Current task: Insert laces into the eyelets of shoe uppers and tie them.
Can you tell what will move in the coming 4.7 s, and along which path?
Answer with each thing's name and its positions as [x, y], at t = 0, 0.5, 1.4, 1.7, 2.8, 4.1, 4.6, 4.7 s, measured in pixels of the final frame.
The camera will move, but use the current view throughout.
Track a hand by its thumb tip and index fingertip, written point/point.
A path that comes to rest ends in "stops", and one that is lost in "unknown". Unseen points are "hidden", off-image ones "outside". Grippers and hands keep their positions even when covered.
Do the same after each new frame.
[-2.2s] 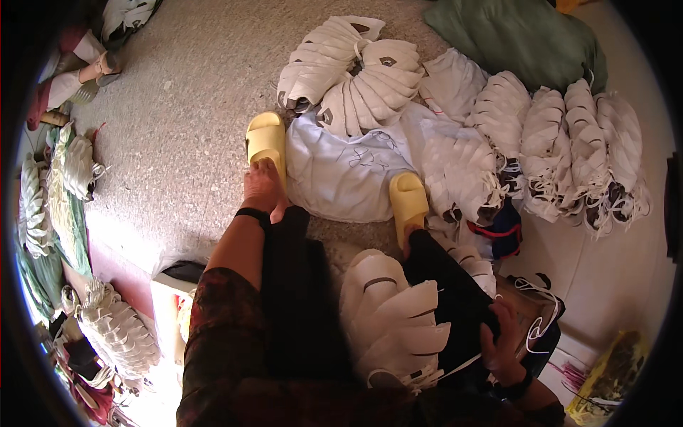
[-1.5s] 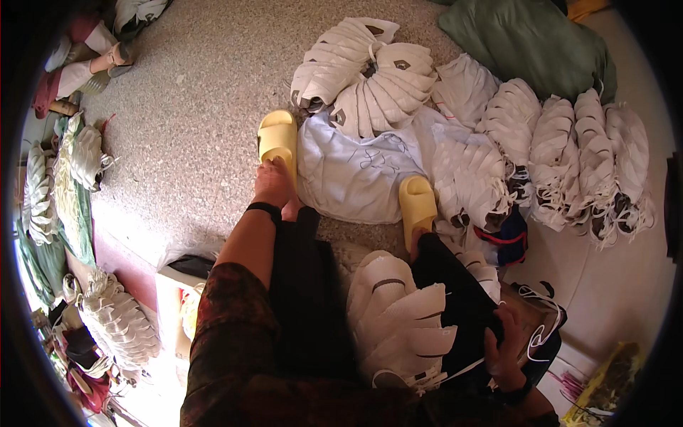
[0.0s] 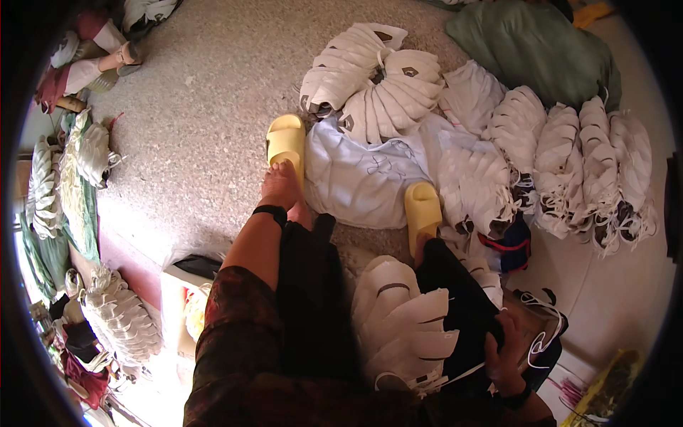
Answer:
left hand: [291, 182]/[285, 168] [290, 181]/[284, 165] [292, 184]/[284, 164] [291, 194]/[285, 163] [297, 187]/[289, 157] [300, 195]/[289, 167] [290, 182]/[291, 176] [289, 180]/[290, 174]

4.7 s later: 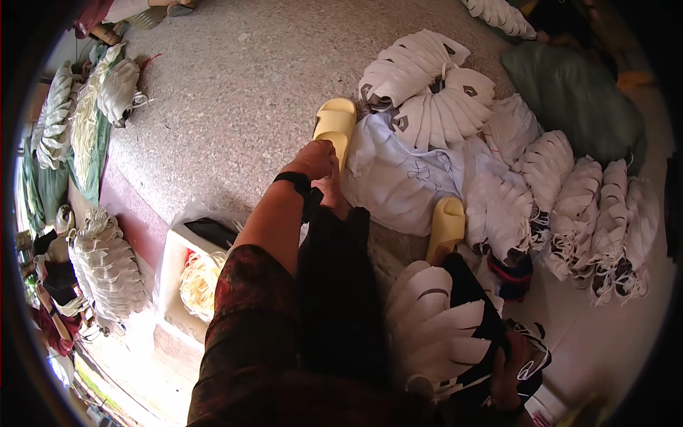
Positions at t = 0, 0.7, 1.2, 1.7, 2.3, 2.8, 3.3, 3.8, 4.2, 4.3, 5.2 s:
right hand: [498, 353]/[510, 337] [497, 352]/[509, 337] [497, 352]/[509, 337] [498, 352]/[509, 336] [497, 352]/[509, 336] [496, 352]/[509, 336] [496, 352]/[509, 336] [497, 351]/[509, 335] [496, 351]/[509, 335] [500, 348]/[511, 333] [330, 171]/[330, 164]

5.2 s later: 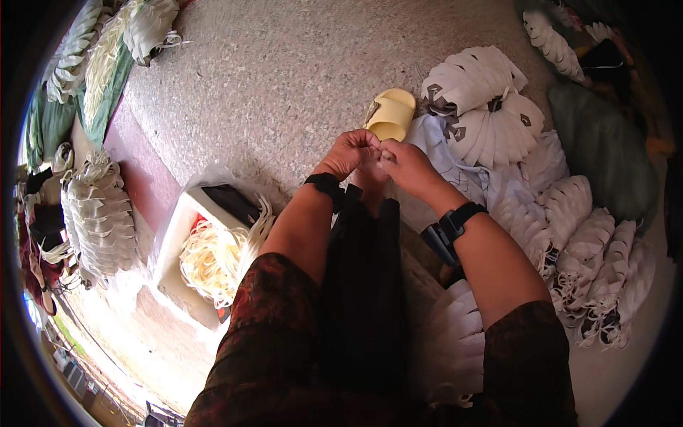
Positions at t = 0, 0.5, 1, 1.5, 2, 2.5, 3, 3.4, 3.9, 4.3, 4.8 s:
left hand: [376, 152]/[379, 149] [384, 153]/[384, 149] [384, 151]/[382, 147] [387, 150]/[385, 148] [391, 151]/[391, 149] [391, 150]/[392, 148] [389, 153]/[392, 149] [391, 162]/[402, 155] [391, 160]/[396, 153] [392, 162]/[398, 157] [377, 163]/[383, 157]
right hand: [384, 164]/[385, 157] [395, 159]/[394, 158] [393, 158]/[393, 156] [397, 160]/[396, 157] [396, 156]/[400, 156] [407, 156]/[406, 154] [407, 156]/[406, 153] [406, 155]/[405, 153] [405, 156]/[403, 154] [403, 154]/[402, 153] [408, 152]/[402, 148]

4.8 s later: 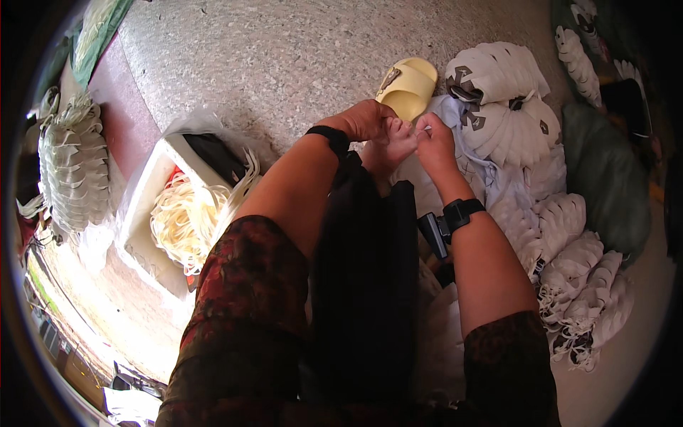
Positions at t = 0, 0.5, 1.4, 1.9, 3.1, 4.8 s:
left hand: [387, 135]/[394, 130] [398, 121]/[397, 122] [390, 115]/[394, 117] [404, 129]/[399, 123] [393, 135]/[399, 129] [285, 287]/[296, 276]
right hand: [423, 131]/[417, 125] [409, 127]/[406, 121] [411, 130]/[408, 123] [412, 135]/[409, 124] [411, 136]/[411, 129] [502, 359]/[505, 358]

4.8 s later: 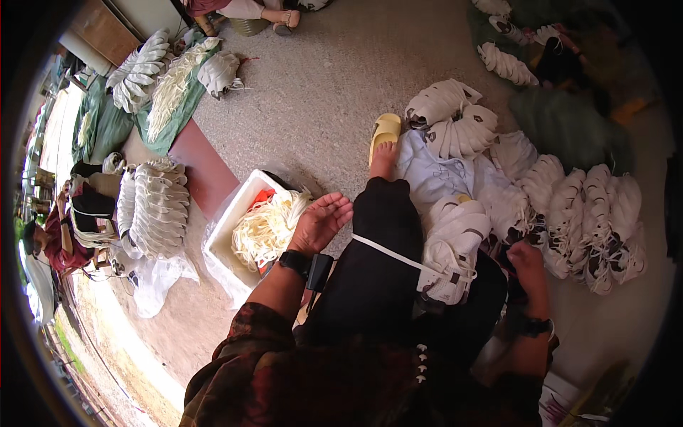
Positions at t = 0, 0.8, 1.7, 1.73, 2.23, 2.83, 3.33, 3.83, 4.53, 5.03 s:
left hand: [334, 203]/[339, 195] [341, 237]/[350, 250] [389, 261]/[388, 279] [388, 260]/[390, 280] [402, 270]/[406, 291] [417, 277]/[415, 295] [417, 284]/[414, 298] [419, 290]/[413, 298] [413, 317]/[413, 311] [421, 276]/[433, 261]
right hand: [511, 256]/[513, 255] [478, 304]/[484, 299] [466, 302]/[471, 299] [466, 302]/[471, 299] [467, 299]/[470, 298] [471, 300]/[474, 298] [471, 300]/[474, 298] [471, 299]/[475, 298] [464, 292]/[469, 290] [461, 268]/[463, 263]

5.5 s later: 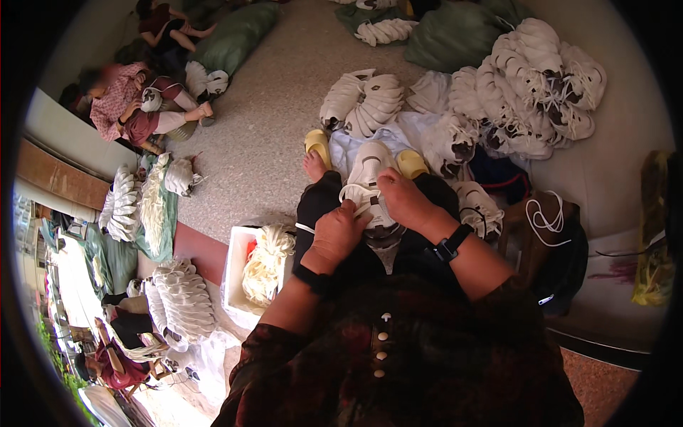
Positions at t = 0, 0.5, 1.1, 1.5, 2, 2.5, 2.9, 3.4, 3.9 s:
flat white shoelace: [365, 204] [373, 202] [375, 201] [375, 201] [373, 198] [360, 205] [354, 208] [353, 216] [355, 224]
left hand: [366, 217]/[352, 212] [364, 220]/[347, 219] [361, 203]/[355, 201] [358, 194]/[359, 194] [375, 211]/[362, 202] [372, 214]/[354, 211] [370, 217]/[348, 213] [368, 221]/[348, 216] [368, 223]/[343, 219]
right hand: [388, 193]/[383, 186] [453, 189]/[454, 190] [416, 208]/[417, 198] [395, 208]/[395, 197] [393, 207]/[390, 191] [379, 213]/[382, 202] [377, 218]/[379, 205] [435, 172]/[436, 167] [424, 164]/[418, 152]

